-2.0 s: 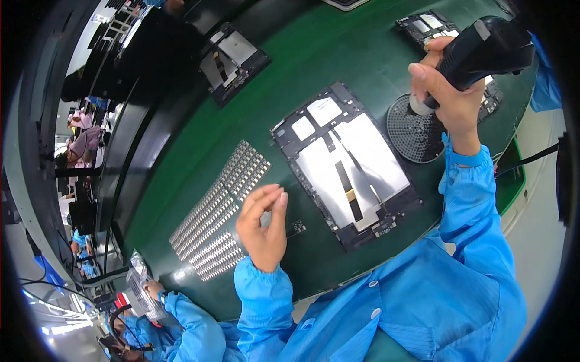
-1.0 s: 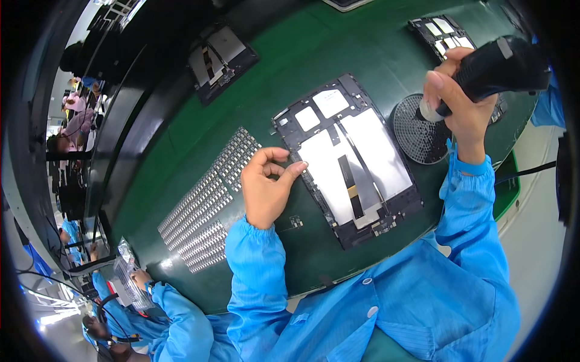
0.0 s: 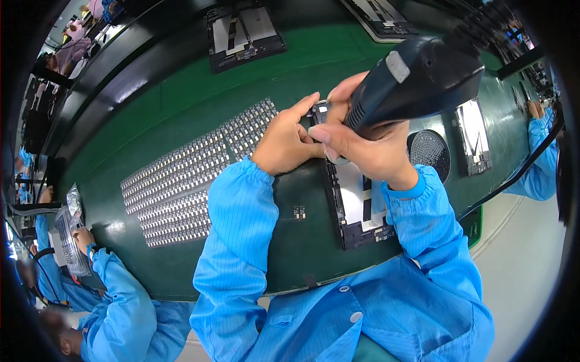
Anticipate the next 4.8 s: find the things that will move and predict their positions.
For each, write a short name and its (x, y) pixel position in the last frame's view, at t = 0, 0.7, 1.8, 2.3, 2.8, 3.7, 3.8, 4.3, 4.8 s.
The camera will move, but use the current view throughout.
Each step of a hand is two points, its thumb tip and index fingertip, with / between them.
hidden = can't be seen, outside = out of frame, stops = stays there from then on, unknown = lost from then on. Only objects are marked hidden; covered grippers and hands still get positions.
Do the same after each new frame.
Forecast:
black electric screwdriver: (403, 86) (391, 122) (493, 112) (480, 98) (497, 109) (497, 116) (503, 120) (487, 103) (478, 99)
left hand: (326, 149)/(317, 96) (320, 150)/(314, 102) (313, 160)/(305, 103) (312, 161)/(304, 103) (311, 161)/(304, 104) (421, 150)/(422, 137) (418, 152)/(417, 145) (420, 167)/(417, 162) (373, 154)/(375, 143)
right hand: (317, 131)/(332, 93) (309, 149)/(319, 123) (458, 107)/(465, 102) (445, 100)/(454, 93) (461, 100)/(469, 93) (467, 115)/(473, 109) (471, 117)/(478, 108) (458, 105)/(464, 97) (450, 103)/(457, 99)

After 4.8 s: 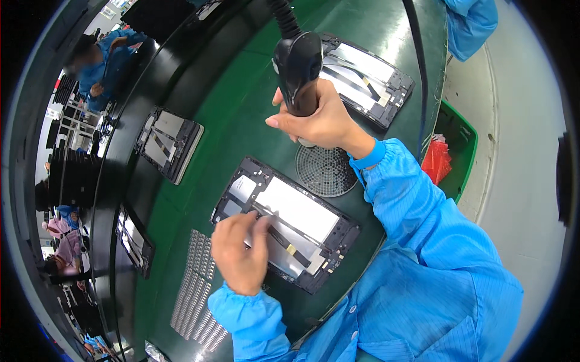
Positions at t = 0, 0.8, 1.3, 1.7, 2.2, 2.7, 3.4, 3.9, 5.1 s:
black electric screwdriver: (298, 74) (185, 197) (182, 208) (190, 210) (202, 205) (266, 200) (269, 207) (262, 206) (303, 153)
open tablet with silver panels: (285, 224) (285, 224) (285, 224) (285, 224) (285, 224) (292, 207) (193, 116) (191, 132) (191, 132)
open tablet with silver panels: (169, 145) (169, 145) (169, 145) (169, 145) (169, 145) (169, 145) (169, 145) (129, 195) (270, 232)
left hand: (262, 222)/(255, 216) (243, 238)/(212, 216) (244, 235)/(218, 214) (243, 235)/(217, 212) (232, 245)/(215, 237) (316, 287)/(315, 274) (198, 174)/(184, 156) (150, 223)/(139, 208) (274, 290)/(264, 284)
right hand: (272, 124)/(279, 106) (190, 265)/(176, 242) (189, 259)/(181, 242) (196, 260)/(183, 243) (203, 237)/(183, 213) (254, 248)/(240, 211) (261, 268)/(235, 238) (255, 256)/(237, 228) (276, 186)/(265, 139)

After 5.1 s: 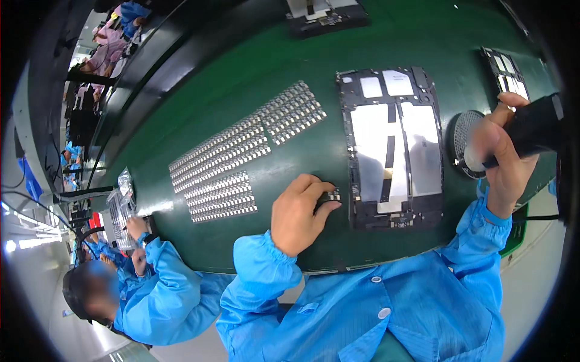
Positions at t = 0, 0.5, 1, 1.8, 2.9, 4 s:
black electric screwdriver: (526, 131) (516, 137) (535, 125) (528, 88) (520, 83) (529, 130)
open tablet with silver panels: (391, 149) (391, 149) (391, 149) (394, 145) (401, 163) (401, 163)
small metal bracket: (333, 195) (320, 195) hidden hidden hidden (365, 144)
left hand: (332, 205)/(328, 191) (321, 203)/(313, 196) (356, 205)/(350, 207) (418, 230)/(418, 228) (345, 187)/(342, 184) (364, 146)/(357, 140)
right hand: (488, 125)/(497, 86) (488, 133)/(493, 91) (473, 127)/(486, 92) (491, 80)/(501, 74) (482, 80)/(492, 75) (417, 138)/(455, 88)

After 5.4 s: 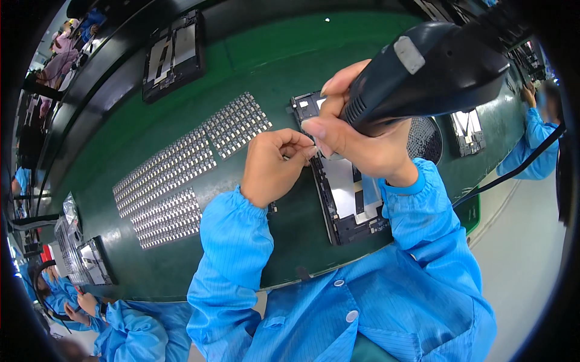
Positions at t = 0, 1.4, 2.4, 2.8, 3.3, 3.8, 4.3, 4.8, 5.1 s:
black electric screwdriver: (417, 77) (405, 82) (379, 88) (385, 88) (482, 90) (481, 95) (474, 93) (500, 116) (417, 65)
left hand: (311, 153)/(310, 149) (312, 148)/(310, 146) (307, 146)/(309, 144) (307, 143)/(310, 144) (313, 148)/(307, 147) (304, 154)/(291, 89) (303, 162)/(294, 99) (301, 148)/(291, 105) (306, 146)/(297, 101)
right hand: (311, 124)/(328, 82) (301, 131)/(316, 89) (288, 142)/(300, 111) (291, 140)/(304, 112) (389, 102)/(397, 43) (436, 94)/(449, 83) (426, 95)/(440, 84) (436, 116)/(453, 79) (306, 118)/(323, 74)

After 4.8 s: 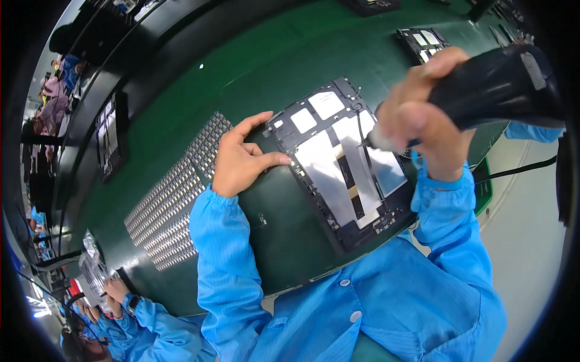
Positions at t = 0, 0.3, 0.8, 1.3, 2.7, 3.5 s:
black electric screwdriver: (485, 91) (365, 54) (343, 63) (359, 107) (461, 85) (434, 78)
open tablet with silver panels: (340, 166) (340, 166) (340, 166) (340, 166) (268, 57) (219, 52)
left hand: (286, 157)/(271, 116) (292, 154)/(275, 110) (294, 155)/(278, 111) (293, 155)/(280, 114) (281, 118)/(281, 93) (265, 231)/(261, 215)
right hand: (403, 107)/(419, 58) (263, 140)/(265, 95) (260, 143)/(262, 100) (264, 164)/(268, 134) (383, 108)/(401, 75) (368, 112)/(380, 81)

